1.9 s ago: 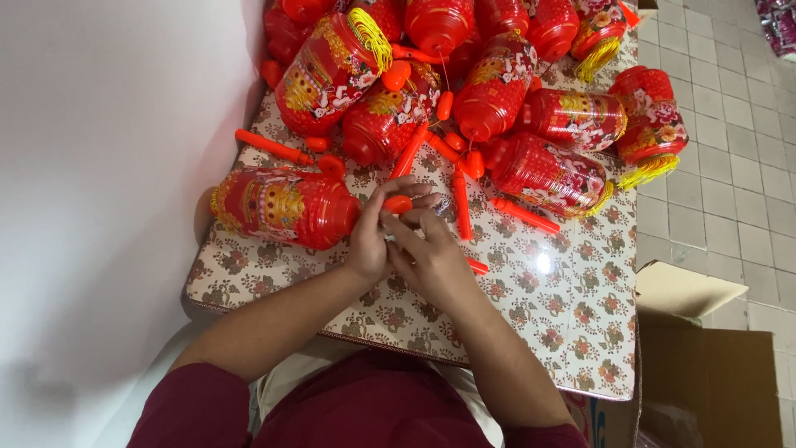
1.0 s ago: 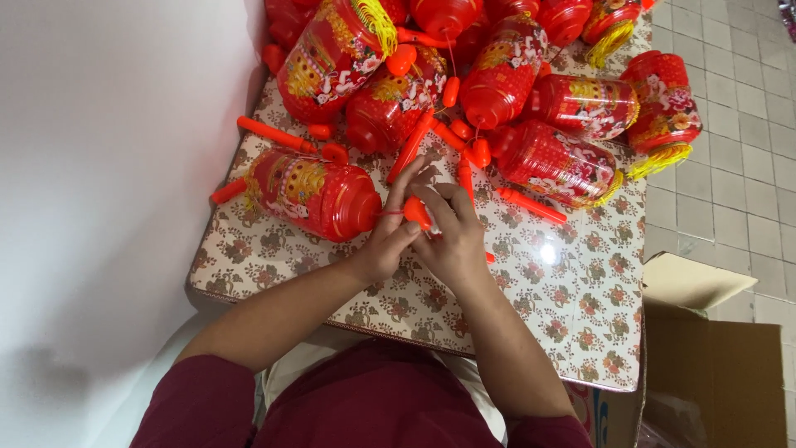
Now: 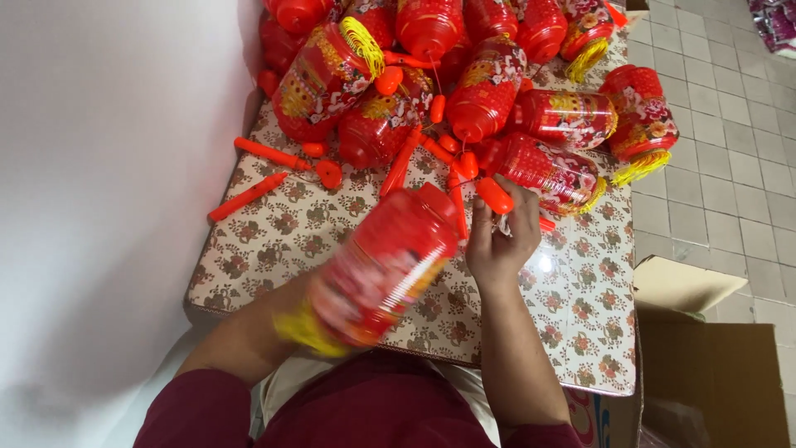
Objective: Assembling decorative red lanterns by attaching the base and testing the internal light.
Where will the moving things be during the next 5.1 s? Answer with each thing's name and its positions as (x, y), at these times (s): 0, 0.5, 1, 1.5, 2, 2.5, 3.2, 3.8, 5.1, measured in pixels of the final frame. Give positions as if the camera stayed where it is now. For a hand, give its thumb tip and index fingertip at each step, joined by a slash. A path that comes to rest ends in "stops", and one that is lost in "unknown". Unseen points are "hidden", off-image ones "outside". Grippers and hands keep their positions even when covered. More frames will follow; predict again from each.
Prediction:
red lantern with yellow tassel and heart-shaped hanger: (379, 268) (423, 269) (420, 249) (438, 231) (442, 245) (432, 235) (422, 239) (421, 234) (418, 228)
small white wipe: (502, 224) (502, 209) (504, 196) (528, 181) (484, 214) (471, 210) (456, 234) (453, 231) (437, 244)
left hand: (403, 208)/(429, 203) (398, 238)/(433, 198) (398, 258)/(422, 183) (439, 269)/(446, 178) (440, 295)/(443, 211) (437, 279)/(431, 197) (432, 274)/(423, 190) (436, 265)/(417, 185) (440, 272)/(418, 191)
right hand: (483, 198)/(496, 179) (483, 195)/(492, 169) (499, 196)/(508, 159) (538, 180)/(527, 173) (495, 218)/(491, 219) (499, 216)/(474, 218) (484, 229)/(457, 229) (464, 241)/(457, 225) (437, 265)/(435, 239)

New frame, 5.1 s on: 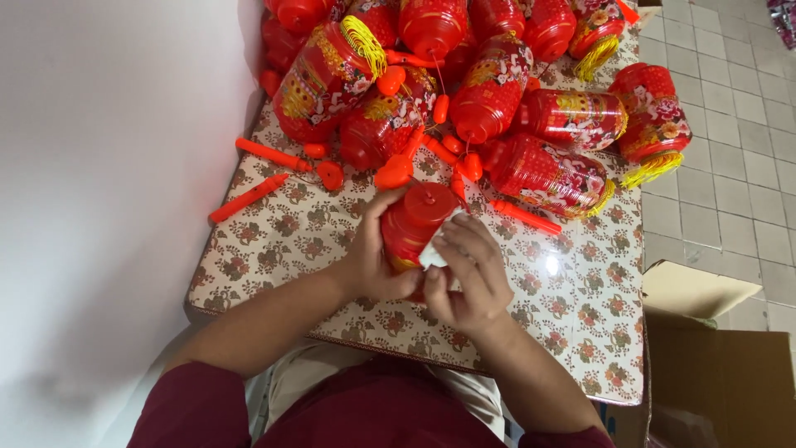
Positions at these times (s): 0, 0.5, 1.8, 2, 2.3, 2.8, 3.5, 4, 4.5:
red lantern with yellow tassel and heart-shaped hanger: (417, 231) (419, 240) (416, 222) (413, 221) (414, 219) (417, 223) (430, 243) (430, 253) (427, 245)
small white wipe: (437, 248) (458, 231) (449, 231) (432, 240) (430, 242) (437, 248) (483, 229) (473, 242) (472, 250)
left hand: (440, 277)/(417, 194) (429, 276)/(414, 194) (441, 260)/(403, 199) (438, 264)/(403, 201) (440, 261)/(403, 200) (437, 266)/(405, 203) (439, 286)/(421, 214) (434, 301)/(427, 227) (438, 292)/(426, 220)
right hand: (437, 270)/(435, 243) (466, 252)/(459, 217) (451, 260)/(451, 217) (426, 266)/(430, 230) (426, 271)/(426, 232) (427, 268)/(436, 239) (501, 240)/(484, 224) (492, 261)/(472, 237) (486, 264)/(470, 245)

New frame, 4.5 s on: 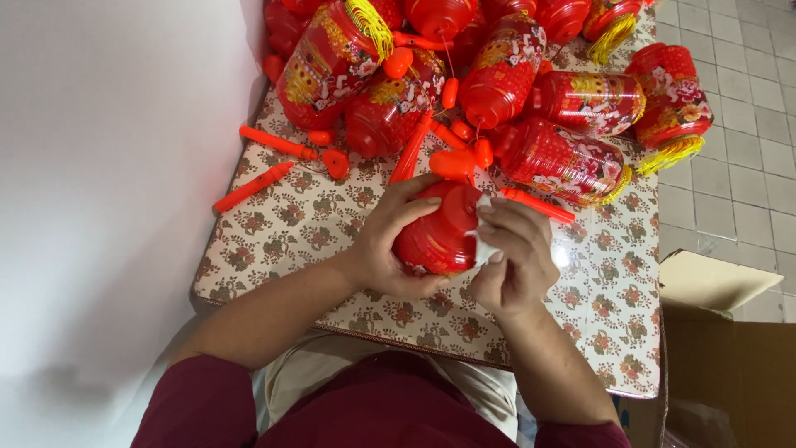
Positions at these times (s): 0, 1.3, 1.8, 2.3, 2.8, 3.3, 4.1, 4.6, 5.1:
red lantern with yellow tassel and heart-shaped hanger: (437, 231) (431, 212) (428, 211) (425, 206) (430, 211) (434, 214) (435, 221) (438, 239) (438, 244)
small white wipe: (484, 236) (476, 201) (467, 202) (464, 189) (474, 205) (475, 207) (476, 206) stops
left hand: (447, 281)/(436, 204) (452, 255)/(428, 190) (454, 252)/(425, 183) (447, 245)/(415, 175) (454, 255)/(432, 186) (453, 258)/(438, 200) (451, 266)/(436, 194) (446, 272)/(440, 188) (443, 279)/(443, 190)
right hand: (499, 251)/(482, 232) (477, 242)/(471, 208) (464, 248)/(453, 207) (471, 232)/(459, 205) (470, 218)/(483, 198) (474, 221)/(478, 207) (480, 218)/(478, 205) (491, 205)/(482, 192) (486, 209)/(481, 199)

